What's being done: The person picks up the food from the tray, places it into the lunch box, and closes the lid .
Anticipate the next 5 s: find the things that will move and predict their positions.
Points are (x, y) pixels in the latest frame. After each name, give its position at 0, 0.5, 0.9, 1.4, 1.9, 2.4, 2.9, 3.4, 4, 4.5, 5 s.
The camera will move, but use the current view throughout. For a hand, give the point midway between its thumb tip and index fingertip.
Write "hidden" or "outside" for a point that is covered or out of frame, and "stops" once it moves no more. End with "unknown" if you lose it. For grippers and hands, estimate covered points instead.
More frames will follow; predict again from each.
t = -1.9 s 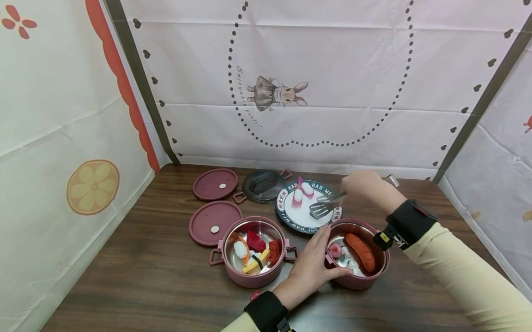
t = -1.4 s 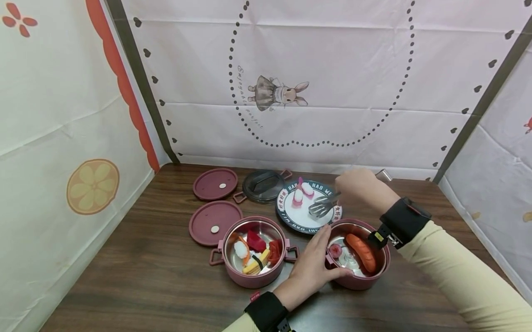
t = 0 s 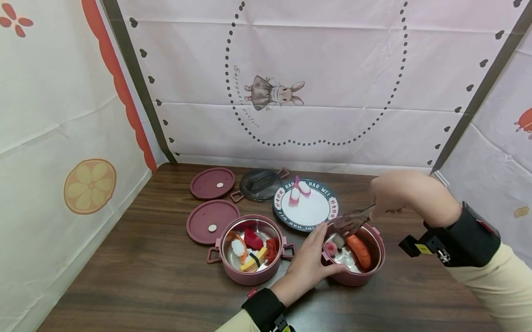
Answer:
metal tongs: (370, 212) (365, 198) (348, 189) (335, 179) (322, 162) (308, 164) (312, 164) (321, 167) (344, 170) (367, 185) (386, 220)
pink and white nigiri sushi: (294, 196) (294, 196) (294, 196) (294, 196) (294, 196) (294, 196) (292, 193) (287, 176) (315, 158) (339, 170) (353, 211)
right hand: (368, 213) (361, 202) (337, 195) (318, 182) (298, 172) (293, 175) (299, 177) (309, 168) (337, 173) (360, 188) (380, 222)

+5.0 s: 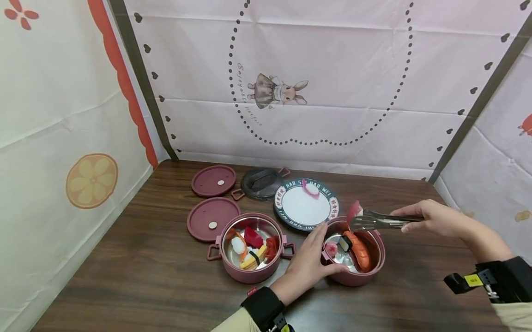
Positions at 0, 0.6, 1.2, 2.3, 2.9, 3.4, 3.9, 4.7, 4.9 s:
metal tongs: (387, 221) (395, 232) (379, 199) (345, 185) (340, 192) (344, 192) (363, 193) (408, 245) (411, 245)
pink and white nigiri sushi: (354, 211) (339, 256) stops
purple and white nigiri sushi: (311, 189) (311, 189) (311, 189) (311, 189) (311, 189) (311, 190) (320, 186) (352, 253) (354, 259)
right hand: (382, 222) (387, 233) (372, 203) (335, 188) (332, 197) (335, 195) (357, 198) (404, 248) (406, 250)

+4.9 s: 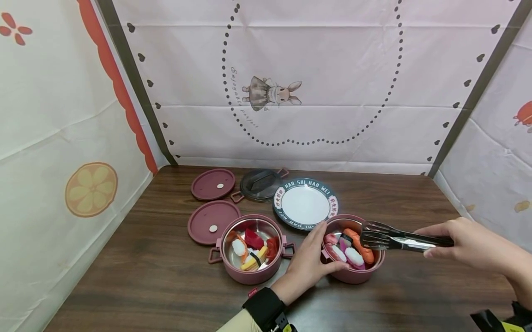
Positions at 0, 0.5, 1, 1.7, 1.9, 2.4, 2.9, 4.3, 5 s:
metal tongs: (409, 240) (411, 229) (417, 225) (408, 235) (407, 237) (412, 242) (413, 241) (415, 247) (415, 247)
right hand: (404, 245) (407, 233) (411, 228) (395, 238) (393, 241) (396, 242) (396, 240) (389, 231) (374, 225)

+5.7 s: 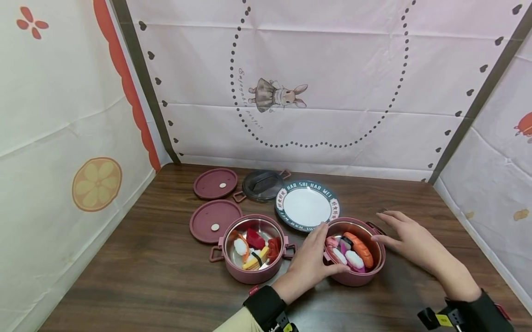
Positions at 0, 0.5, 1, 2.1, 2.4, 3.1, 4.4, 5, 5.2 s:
large maroon lid: (215, 221) (215, 221) (215, 221) (215, 221) (215, 221) (218, 220) (209, 208) (254, 240) (255, 243)
left hand: (327, 242) (316, 232) (287, 225) (214, 209) (200, 214) (206, 224) (196, 228) (232, 266) (239, 268)
right hand: (361, 224) (347, 222) (330, 220) (306, 221) (293, 219) (271, 233) (264, 241) stops

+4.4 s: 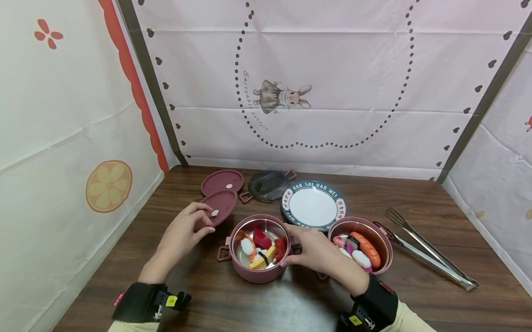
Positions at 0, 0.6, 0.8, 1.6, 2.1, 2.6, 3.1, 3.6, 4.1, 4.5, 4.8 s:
large maroon lid: (216, 208) (259, 239) stops
left hand: (204, 228) (239, 265) (246, 266) (242, 242) (247, 239) (254, 241) (255, 240) (255, 228) stops
right hand: (270, 240) (272, 240) (271, 237) (264, 238) (255, 238) (252, 243) (250, 243) (246, 237) unknown

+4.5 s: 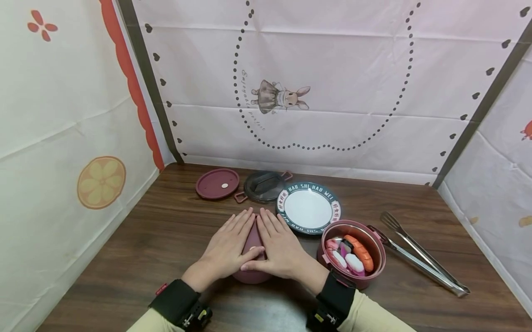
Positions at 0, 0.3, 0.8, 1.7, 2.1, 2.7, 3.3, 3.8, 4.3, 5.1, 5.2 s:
small maroon lid: (218, 184) (218, 184) (218, 184) (219, 184) (219, 184) (217, 186) (225, 171) (268, 166) (302, 176) stops
left hand: (249, 230) (248, 229) (222, 191) (206, 193) (205, 199) (203, 197) (209, 183) (247, 179) (276, 189) stops

